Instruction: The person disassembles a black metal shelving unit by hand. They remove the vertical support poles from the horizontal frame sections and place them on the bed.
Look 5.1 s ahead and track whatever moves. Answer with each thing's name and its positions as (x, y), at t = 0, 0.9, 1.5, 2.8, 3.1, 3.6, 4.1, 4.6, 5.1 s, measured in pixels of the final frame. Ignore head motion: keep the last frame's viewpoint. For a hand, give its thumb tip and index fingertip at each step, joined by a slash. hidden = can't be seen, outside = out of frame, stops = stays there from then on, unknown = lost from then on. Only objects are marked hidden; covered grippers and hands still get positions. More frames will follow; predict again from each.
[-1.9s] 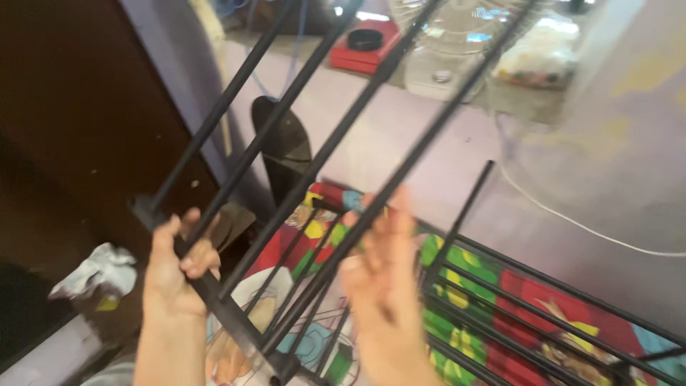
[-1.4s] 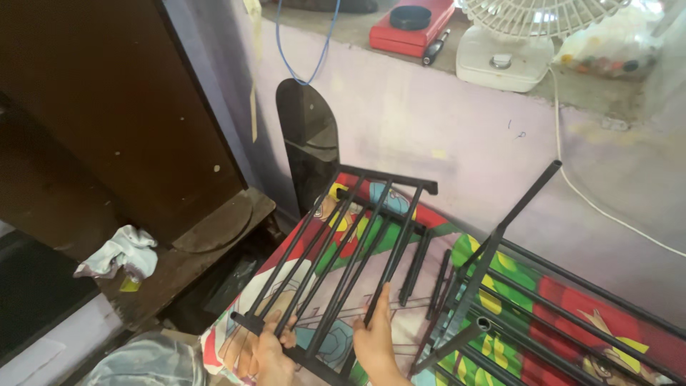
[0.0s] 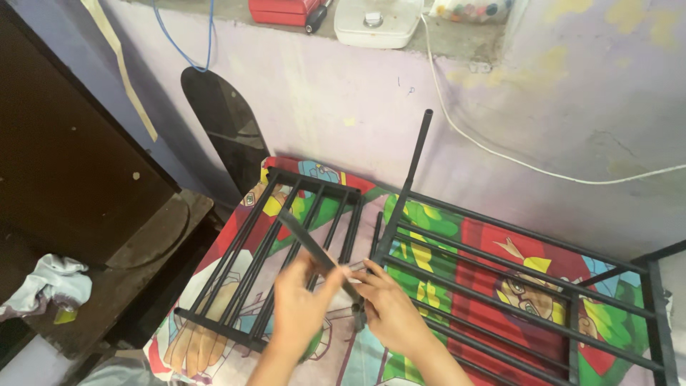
black metal pole: (418, 152) (422, 151) (422, 152) (424, 152) (422, 151) (383, 179) hidden hidden hidden
left hand: (348, 274)/(340, 269) (408, 191)/(405, 165) (415, 175)/(419, 165) (425, 180)/(419, 174) (423, 180)/(425, 174) (388, 208)/(371, 209) (407, 205)/(402, 190) outside outside
right hand: (374, 306)/(353, 290) (386, 261)/(388, 237) (380, 237)/(390, 214) (383, 239)/(403, 211) (384, 238)/(403, 211) (383, 236)/(402, 209) (424, 242)/(443, 214) outside outside

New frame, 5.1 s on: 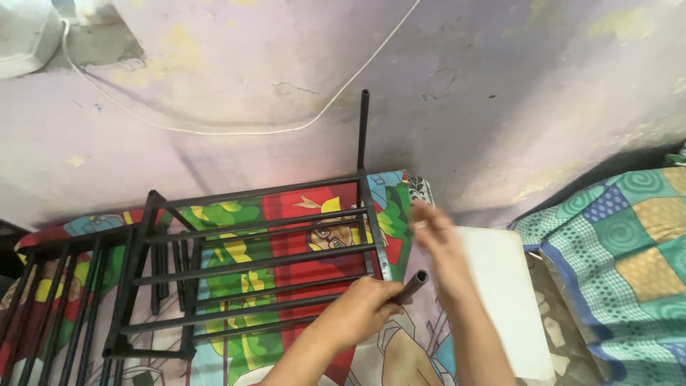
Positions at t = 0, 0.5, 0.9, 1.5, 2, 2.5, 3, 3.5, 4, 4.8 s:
black metal shelf panel: (257, 263) (257, 263) (257, 263) (257, 263) (257, 263) (257, 263) (257, 263) (269, 257) (268, 254) (238, 259)
black metal pole: (405, 293) (379, 245) (369, 234) (364, 234) (290, 206) (85, 203) (147, 256) hidden hidden hidden
black metal pole: (363, 131) (363, 131) (363, 131) (358, 126) (320, 88) (80, 202) (139, 251) hidden hidden hidden
black metal pole: (152, 353) (152, 353) (152, 353) (152, 353) (152, 353) hidden hidden hidden (148, 353) (121, 358)
left hand: (403, 310)/(404, 302) (390, 248)/(388, 250) (343, 259)/(343, 238) (343, 258)/(340, 246) (302, 223)/(298, 213) (131, 226)/(138, 223) (170, 263)/(149, 250) (180, 286)/(188, 278) (175, 320)/(195, 335) (170, 332)/(184, 331)
right hand: (423, 230)/(420, 208) (376, 251)/(376, 233) (367, 188)/(377, 168) (350, 157)/(355, 150) (317, 144)/(323, 115) (169, 262)/(167, 233) (124, 288)/(130, 266) (109, 286)/(150, 282) (111, 289)/(147, 284) (80, 377)/(96, 351)

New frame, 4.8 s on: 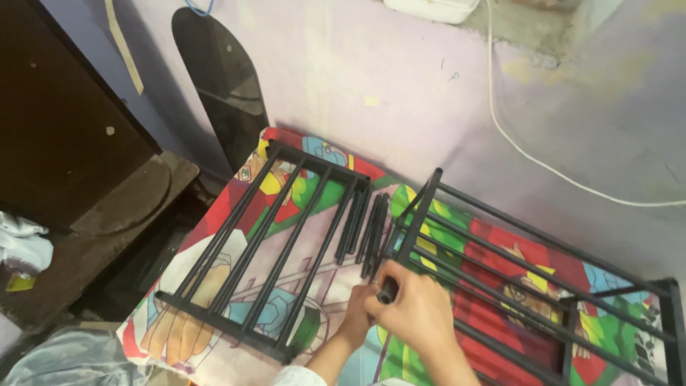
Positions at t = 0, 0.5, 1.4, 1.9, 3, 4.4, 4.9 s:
black metal shelf panel: (525, 295) (523, 296) (529, 275) (530, 268) (531, 263) (512, 302) (524, 301)
black metal pole: (377, 303) hidden hidden hidden hidden hidden (359, 306)
left hand: (378, 293)/(383, 299) (393, 247)/(392, 234) (427, 195)/(425, 193) (427, 195)/(429, 188) (436, 213)/(436, 211) outside outside
right hand: (366, 304)/(379, 289) (430, 215)/(444, 208) (414, 203)/(426, 212) (422, 193)/(442, 205) (428, 179)/(432, 179) outside outside

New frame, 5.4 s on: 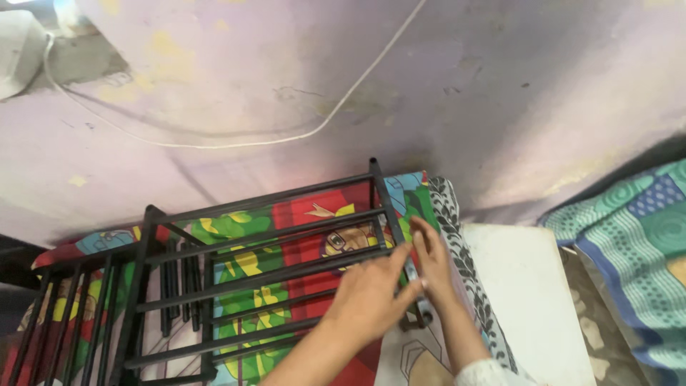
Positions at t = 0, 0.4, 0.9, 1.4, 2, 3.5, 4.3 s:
black metal shelf panel: (273, 277) (270, 266) (264, 266) (240, 265) (183, 204) (120, 348) (120, 348)
black metal pole: (158, 378) (158, 378) (158, 378) (158, 378) (158, 378) outside (170, 326)
left hand: (421, 285)/(404, 245) (353, 193)/(347, 166) (364, 174)/(360, 168) (314, 145)/(310, 140) outside outside/(176, 366) (156, 341)/(151, 345)
right hand: (419, 233)/(413, 220) (369, 196)/(372, 170) (370, 189)/(365, 186) (406, 189)/(394, 181) (358, 258)/(305, 227) (157, 323)/(153, 304) (232, 368)/(220, 347)

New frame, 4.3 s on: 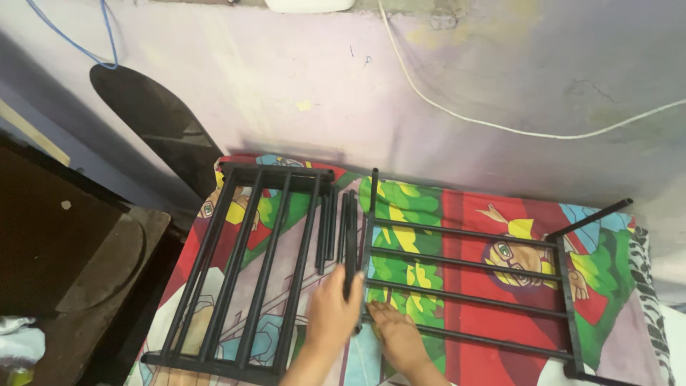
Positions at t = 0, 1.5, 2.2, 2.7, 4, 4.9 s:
black metal pole: (373, 193) (371, 163) hidden hidden hidden hidden
black metal pole: (611, 381) (611, 381) (611, 381) outside (561, 217) (593, 192)
black metal pole: (591, 219) (591, 219) (591, 219) (591, 219) (576, 221) (600, 179)
left hand: (359, 278)/(347, 280) (377, 169)/(368, 170) (468, 252)/(468, 230) outside/(649, 372) (565, 238)/(563, 219) (595, 194)/(585, 192)
right hand: (379, 328)/(371, 304) (363, 275)/(372, 231) (474, 261)/(495, 233) outside (557, 284)/(574, 261) (564, 294)/(569, 264)

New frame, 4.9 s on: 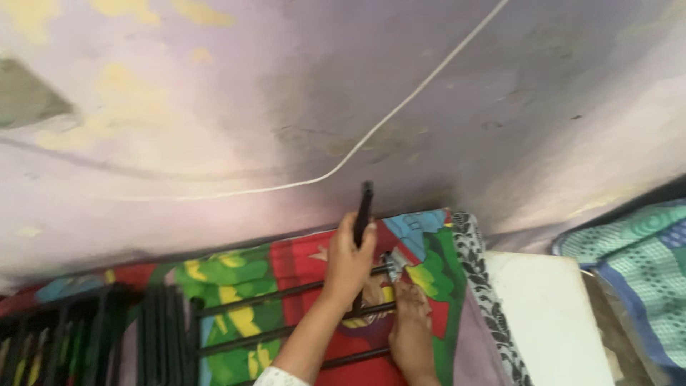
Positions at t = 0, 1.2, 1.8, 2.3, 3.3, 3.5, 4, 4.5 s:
black metal shelf panel: (289, 338) (314, 355) (332, 349) (331, 344) (327, 346) (324, 345) (324, 348) (315, 347)
left hand: (369, 225)/(364, 222) outside outside/(232, 383) outside/(227, 380) (219, 380)/(232, 373) (218, 380)/(233, 374) (215, 374)/(227, 376) (213, 367)/(223, 375)
right hand: (402, 317)/(399, 282) outside outside outside outside outside outside (211, 362)/(212, 347)

